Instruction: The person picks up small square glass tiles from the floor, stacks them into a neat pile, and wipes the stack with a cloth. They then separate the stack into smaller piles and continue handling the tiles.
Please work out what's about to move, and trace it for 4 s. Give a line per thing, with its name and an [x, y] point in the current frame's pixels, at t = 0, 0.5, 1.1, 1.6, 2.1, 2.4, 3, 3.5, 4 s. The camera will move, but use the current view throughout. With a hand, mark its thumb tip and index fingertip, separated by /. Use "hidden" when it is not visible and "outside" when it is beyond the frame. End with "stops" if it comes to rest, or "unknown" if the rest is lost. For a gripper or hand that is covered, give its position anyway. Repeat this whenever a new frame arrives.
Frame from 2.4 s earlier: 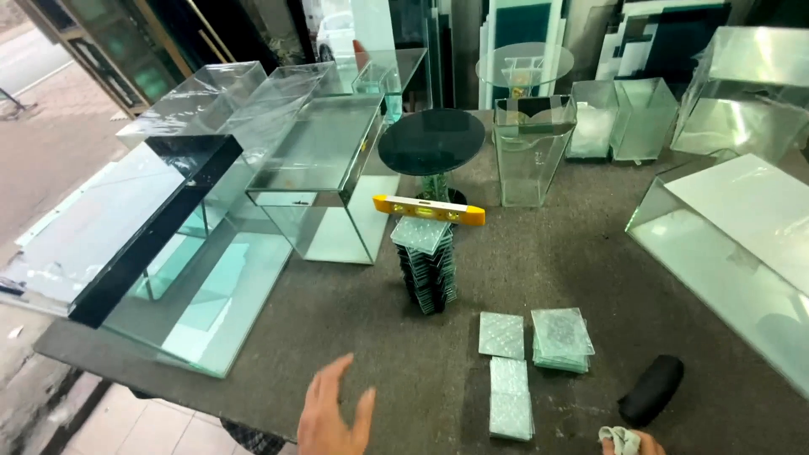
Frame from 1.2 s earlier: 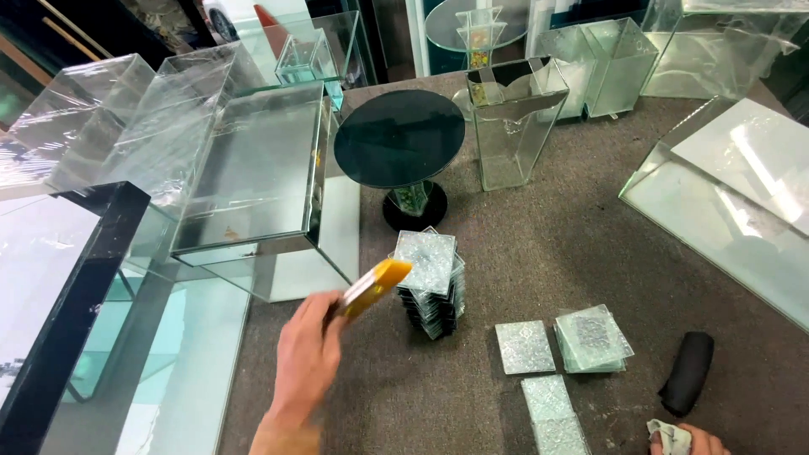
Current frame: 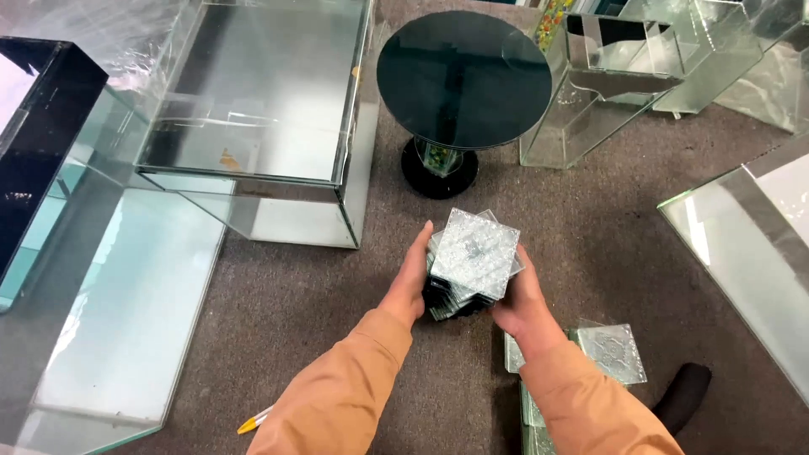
twisted stack of glass tiles: [470, 268] [470, 270] [459, 322] [451, 328] [460, 333] [466, 338] [471, 335] [468, 329] [441, 327]
left hand: [429, 212]/[434, 235] [443, 241]/[454, 251] [421, 282]/[437, 291] [410, 298]/[423, 299] [480, 301]/[445, 247] [487, 323]/[454, 283] [503, 317]/[445, 256] [429, 334]/[384, 273] [389, 362]/[425, 359]
right hand: [505, 225]/[474, 239] [505, 236]/[479, 241] [497, 284]/[472, 287] [489, 304]/[461, 304] [524, 289]/[481, 269] [531, 311]/[468, 285] [538, 295]/[467, 278] [513, 253]/[449, 261] [439, 252]/[407, 288]

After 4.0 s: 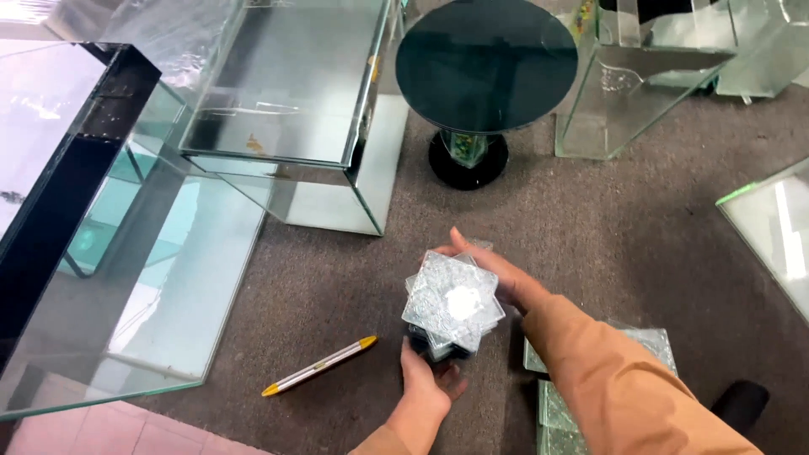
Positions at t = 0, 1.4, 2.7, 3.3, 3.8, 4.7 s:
twisted stack of glass tiles: [451, 307] [453, 368] [454, 367] [454, 358] [440, 343] [441, 349]
left hand: [403, 339]/[440, 341] [440, 316]/[435, 319] [390, 356]/[391, 313] [427, 331]/[430, 310] [422, 314]/[430, 298] [420, 313]/[431, 309]
right hand: [450, 231]/[418, 266] [483, 350]/[466, 321] [519, 365]/[480, 311] [477, 335]/[462, 305] [464, 315]/[453, 293] [460, 317]/[452, 291]

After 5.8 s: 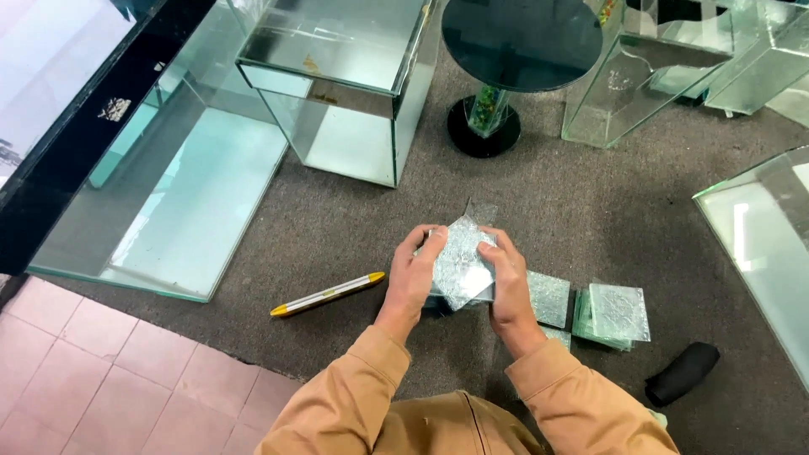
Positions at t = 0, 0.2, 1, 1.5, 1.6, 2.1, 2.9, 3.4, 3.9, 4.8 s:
twisted stack of glass tiles: [460, 265] [461, 259] [476, 263] [489, 273] [487, 271] [464, 264] [446, 255] [440, 249] [431, 243] [419, 237]
left hand: [444, 229]/[448, 233] [443, 219]/[447, 227] [494, 276]/[475, 206] [514, 309]/[494, 225] [509, 303]/[491, 225] [495, 278]/[483, 214] [481, 242]/[467, 189] [467, 229]/[453, 180] [445, 214]/[422, 177] [419, 203]/[385, 175]
right hand: [480, 245]/[469, 231] [477, 233]/[466, 222] [488, 248]/[475, 228] [537, 258]/[495, 226] [526, 279]/[496, 230] [437, 320]/[480, 257] [435, 307]/[484, 281] [472, 286]/[469, 277] [474, 262]/[458, 267] [470, 245]/[447, 257]

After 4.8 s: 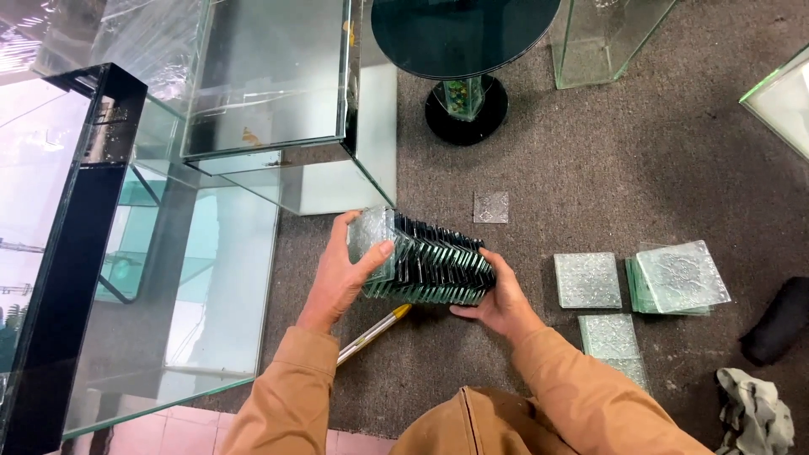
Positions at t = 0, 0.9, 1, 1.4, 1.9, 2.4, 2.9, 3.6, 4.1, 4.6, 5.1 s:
twisted stack of glass tiles: [423, 259] [454, 284] [459, 283] [453, 281] [445, 286] [439, 283] [441, 284] [438, 287] stops
left hand: [398, 243]/[362, 215] [384, 263]/[385, 245] [385, 264]/[390, 250] [378, 257]/[386, 248] [368, 266]/[380, 248] [400, 311]/[364, 234] [402, 282]/[378, 242] [399, 297]/[368, 254] [395, 282]/[369, 246] [402, 300]/[366, 259] [400, 296]/[365, 254]
right hand: [482, 246]/[464, 262] [516, 266]/[523, 273] [514, 266]/[523, 270] [497, 261]/[536, 273] [507, 260]/[534, 267] [491, 325]/[533, 257] [477, 296]/[498, 255] [480, 290]/[499, 251] [474, 290]/[497, 250] [474, 290]/[494, 248] [471, 287]/[493, 244]

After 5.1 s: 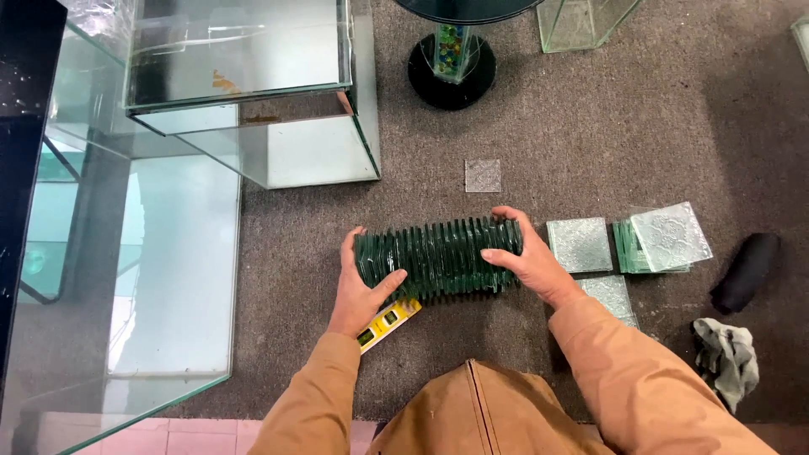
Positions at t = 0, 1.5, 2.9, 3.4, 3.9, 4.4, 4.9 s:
twisted stack of glass tiles: [437, 259] [446, 268] [445, 258] [448, 267] [449, 276] [449, 275] [447, 287]
yellow spirit level: [379, 327] [379, 327] [379, 327] [379, 327] [379, 327] [359, 342] [304, 345]
left hand: [406, 269]/[359, 227] [408, 286]/[363, 239] [409, 297]/[360, 230] [412, 300]/[360, 235] [409, 307]/[368, 239] [395, 338]/[367, 312] [320, 340]/[297, 332]
right hand: [479, 256]/[495, 211] [496, 298]/[507, 215] [491, 288]/[507, 209] [496, 298]/[515, 218] [495, 314]/[521, 243] [493, 310]/[513, 238] [492, 321]/[514, 239]

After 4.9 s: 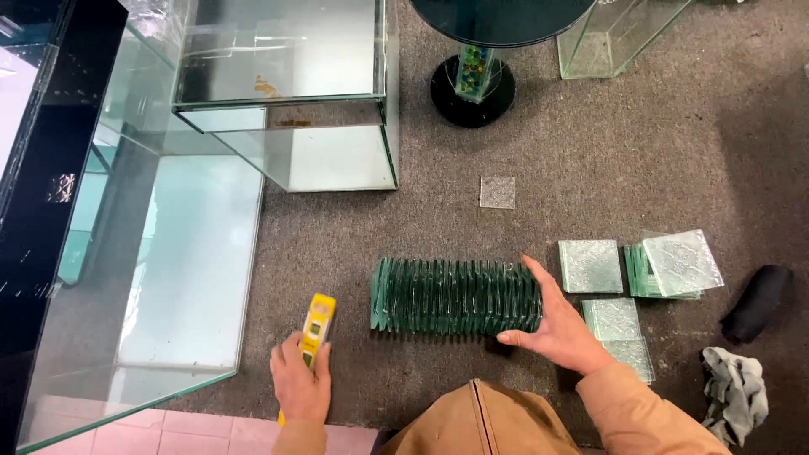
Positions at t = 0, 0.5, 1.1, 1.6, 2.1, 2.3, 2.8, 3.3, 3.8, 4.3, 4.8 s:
yellow spirit level: [310, 348] [320, 312] stops
light grey cloth: [736, 392] [736, 392] [736, 392] [736, 392] [663, 376] [623, 367] [449, 344] [515, 429] [505, 391] [499, 403] [522, 382]
left hand: [326, 344]/[304, 335] [383, 281]/[367, 252] [398, 266]/[393, 257] [396, 274]/[394, 260] [390, 269]/[388, 257] [390, 279]/[385, 249] [406, 326]/[379, 251] [412, 305]/[388, 250] [410, 312]/[383, 249] [410, 311]/[383, 249] [387, 269]/[385, 252]
right hand: [499, 336]/[524, 256] [508, 304]/[541, 254] [507, 331]/[537, 259] [706, 384]/[762, 368] unknown

